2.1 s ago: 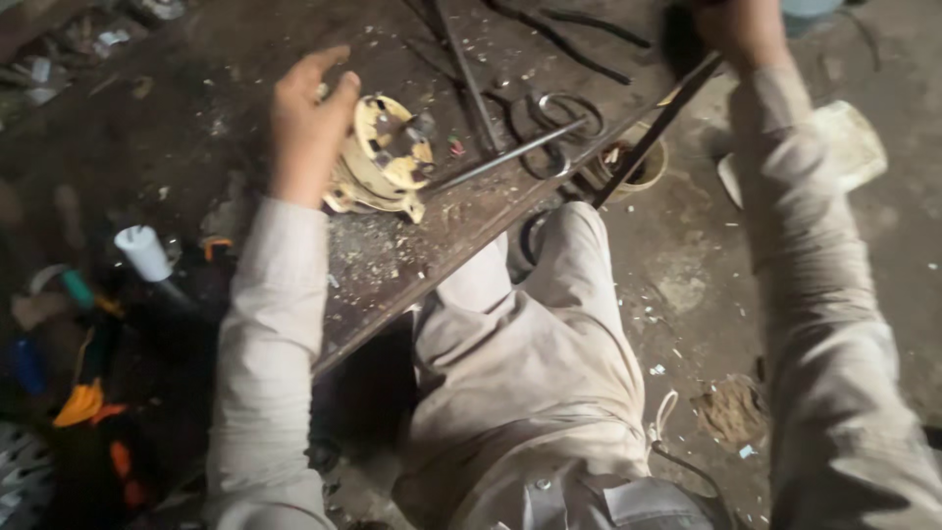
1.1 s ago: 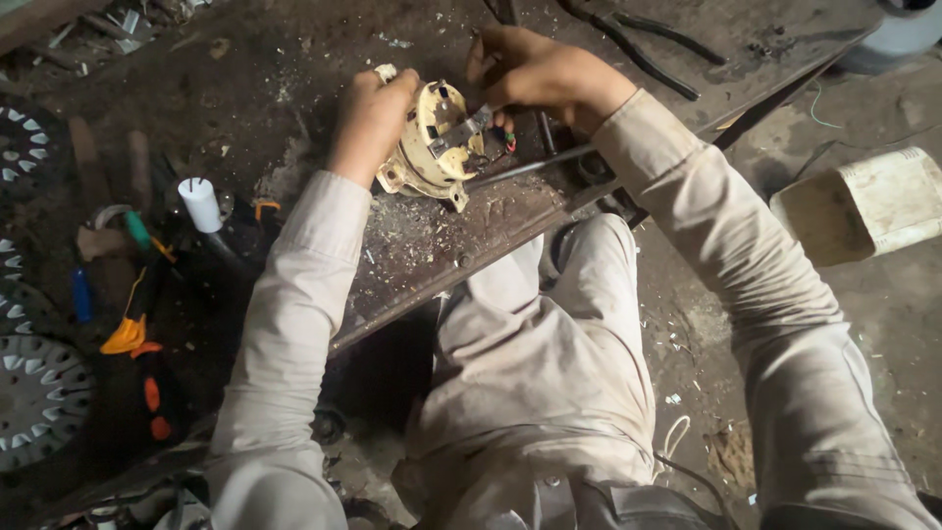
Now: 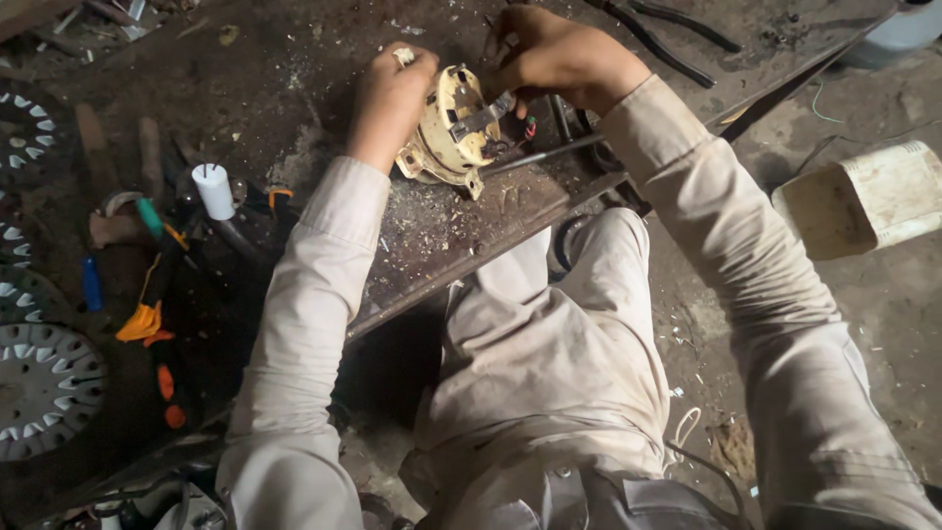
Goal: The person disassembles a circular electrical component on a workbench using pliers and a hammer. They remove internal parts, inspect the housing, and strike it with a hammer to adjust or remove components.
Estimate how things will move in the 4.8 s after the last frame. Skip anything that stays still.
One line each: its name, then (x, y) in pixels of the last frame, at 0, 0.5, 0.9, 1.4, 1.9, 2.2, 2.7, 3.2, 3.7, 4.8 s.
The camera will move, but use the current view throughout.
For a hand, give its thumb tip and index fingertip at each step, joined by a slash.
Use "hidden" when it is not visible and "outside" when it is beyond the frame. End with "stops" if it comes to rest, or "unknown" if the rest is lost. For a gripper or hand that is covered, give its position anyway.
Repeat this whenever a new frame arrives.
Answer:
cream round motor housing: (449, 128) (447, 129) (430, 150) (411, 153) (389, 147) (378, 143) (364, 151) (345, 168) stops
T-handle socket wrench: (556, 118) (556, 118) (535, 41) (584, 87) (594, 120) (560, 196) (547, 195) (523, 213) (546, 195) (529, 130)
small dark metal bracket: (483, 116) (478, 120) (454, 157) (438, 166) (416, 152) (410, 147) (402, 153) (383, 166) stops
left hand: (429, 58)/(431, 62) (423, 63)/(428, 65) (386, 91)/(404, 92) (357, 113)/(366, 105) (353, 109)/(340, 101) (358, 85)/(361, 89) (343, 93)/(342, 103) (314, 107)/(315, 117) (315, 115)/(317, 125) (300, 124)/(302, 137)
right hand: (485, 94)/(487, 46) (501, 60)/(505, 34) (545, 107)/(560, 41) (624, 157)/(617, 114) (669, 198)/(667, 166) (670, 256)/(654, 218) (632, 241)/(618, 212) (602, 271)/(585, 229) (631, 245)/(609, 217) (610, 125)/(612, 111)

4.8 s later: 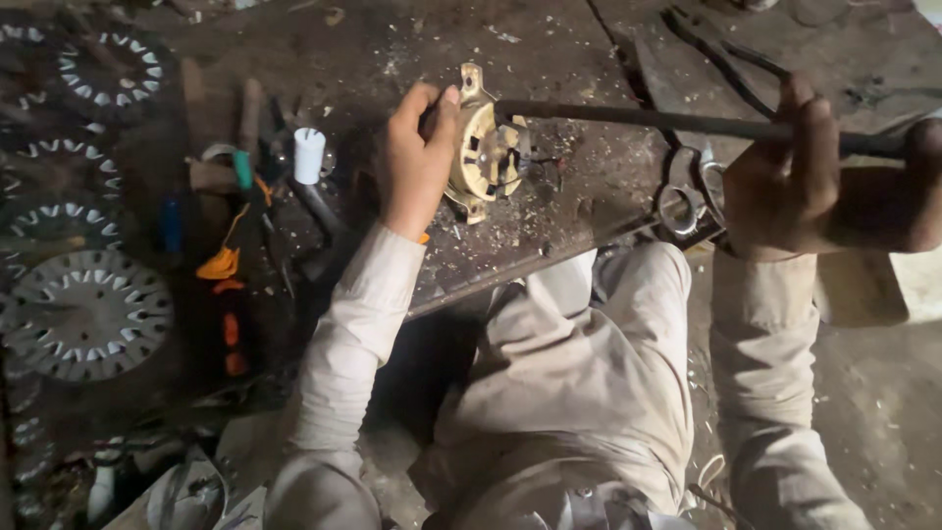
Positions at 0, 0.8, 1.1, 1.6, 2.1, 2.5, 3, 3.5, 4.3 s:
cream round motor housing: (484, 152) (506, 181) (506, 181) (506, 181) (506, 181) (506, 181) (506, 181) (518, 155) (516, 162)
T-handle socket wrench: (699, 125) (779, 126) (786, 132) (822, 141) (873, 118) (882, 105) (775, 63) (795, 68) (614, 141)
small dark metal bracket: (518, 147) hidden hidden hidden hidden hidden hidden (552, 135) (545, 146)
left hand: (453, 97)/(446, 111) (623, 134)/(624, 106) (637, 129)/(643, 97) (612, 124)/(633, 94) (622, 112)/(656, 106) (626, 146)/(679, 96) (676, 129)/(689, 15) (533, 124)/(536, 84) (513, 125)/(519, 103)
right hand: (784, 130)/(807, 112) (720, 184)/(725, 184) (741, 152)/(717, 145) (675, 115)/(789, 52) (681, 120)/(815, 45) (708, 107)/(859, 35) (809, 20)/outside (878, 37)/outside (581, 38)/(580, 18)

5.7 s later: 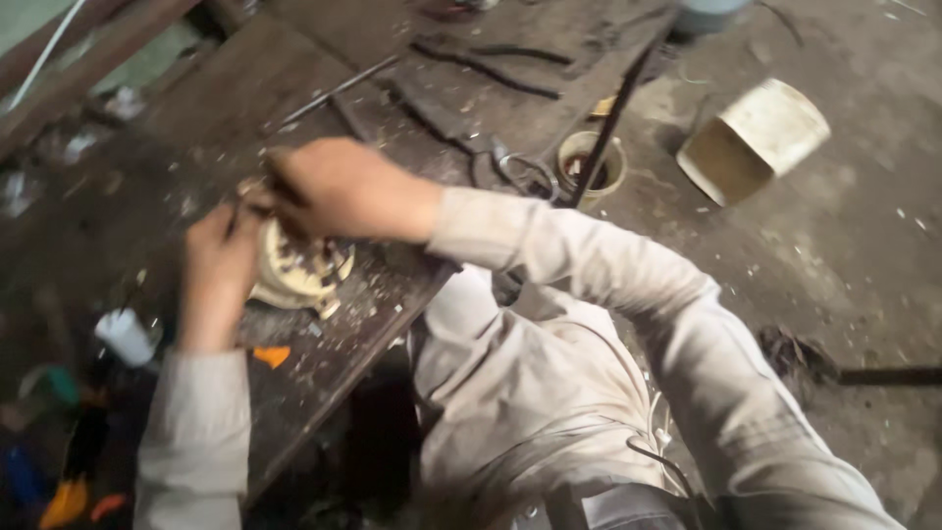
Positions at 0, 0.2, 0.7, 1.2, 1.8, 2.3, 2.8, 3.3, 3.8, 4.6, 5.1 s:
small dark metal bracket: hidden hidden (323, 267) hidden hidden (322, 235) (326, 232) (319, 237) (328, 235) (327, 233) (313, 234)
left hand: (250, 206)/(257, 219) (250, 210)/(249, 220) (244, 212)/(246, 235) (245, 213)/(242, 232) (242, 216)/(245, 232) (238, 202)/(240, 216) (239, 203)/(246, 220) (239, 203)/(242, 222) (243, 209)/(250, 231) (241, 203)/(244, 225) (242, 204)/(243, 223)
right hand: (276, 207)/(284, 175) (298, 226)/(300, 211) (270, 216)/(298, 208) (295, 242)/(284, 197) (304, 233)/(292, 219) (287, 212)/(296, 193) (284, 208)/(300, 192) (281, 206)/(302, 192) (277, 204)/(297, 190) (281, 211)/(305, 191) (301, 210)/(307, 192)

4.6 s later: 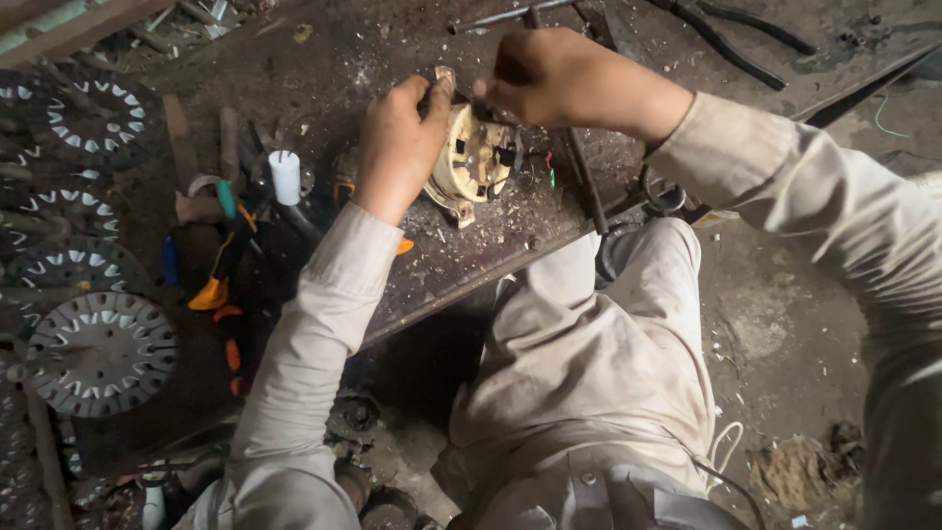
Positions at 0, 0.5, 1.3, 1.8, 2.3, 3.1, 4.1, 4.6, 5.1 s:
cream round motor housing: (471, 155) (470, 155) (471, 154) (483, 152) (491, 144) (477, 158) stops
black-handled pliers: (721, 26) (721, 26) (721, 26) (721, 26) (721, 26) (721, 26) (721, 26) (692, 97) (663, 165)
left hand: (445, 80)/(434, 104) (445, 81)/(434, 103) (446, 86)/(435, 99) (454, 85)/(440, 103) (460, 82)/(447, 93) (431, 333)/(400, 309) (435, 360)/(406, 330) (452, 335)/(414, 299) (504, 183)/(436, 95)
right hand: (485, 100)/(510, 89) (510, 105)/(521, 89) (792, 24)/(786, 16) unknown

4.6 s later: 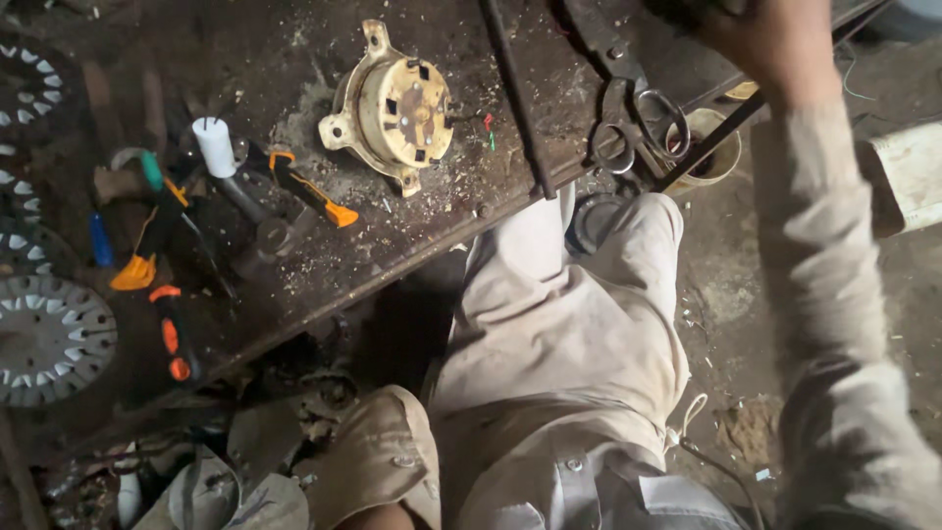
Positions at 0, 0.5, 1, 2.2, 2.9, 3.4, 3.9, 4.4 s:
cream round motor housing: (399, 112) (399, 112) (404, 100) (393, 97) (393, 99) (401, 95) (433, 92) (432, 92)
black-handled pliers: (642, 44) (605, 117) (571, 180) (492, 106) (494, 134) (501, 108) (510, 132) (522, 101)
left hand: (401, 300)/(359, 264) (414, 123)/(330, 25) (403, 37)/(365, 9) (339, 36)/(341, 31) (340, 37)/(338, 4) (342, 54)/(352, 23) (384, 31)/(383, 8) (384, 24)/outside

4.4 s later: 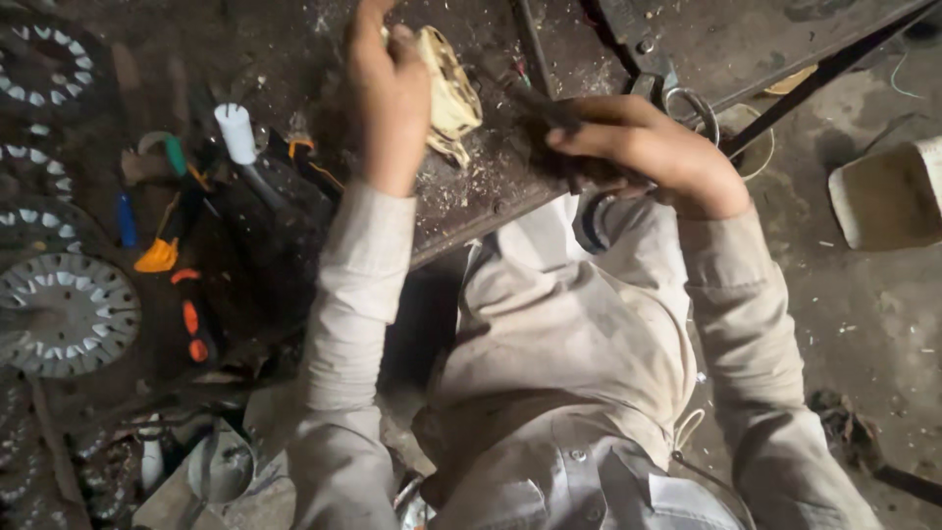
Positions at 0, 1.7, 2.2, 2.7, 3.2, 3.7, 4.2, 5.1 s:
cream round motor housing: (446, 91) (511, 48) (517, 48) (507, 60) (506, 68) (503, 64) (497, 63) (434, 81)
black-handled pliers: (537, 103) (588, 35) (595, 43) (590, 41) (594, 45) (577, 36) (568, 33) (619, 39)
left hand: (399, 21)/outside (369, 18)/(368, 12) (494, 46)/(481, 41) outside (516, 5)/outside outside outside (436, 15)/(409, 15)
right hand: (561, 143)/(544, 138) (586, 70)/(589, 35) (577, 86)/(586, 45) (576, 91)/(592, 41) (584, 97)/(603, 47) (574, 83)/(589, 39) (564, 97)/(591, 14) (618, 101)/(597, 107)

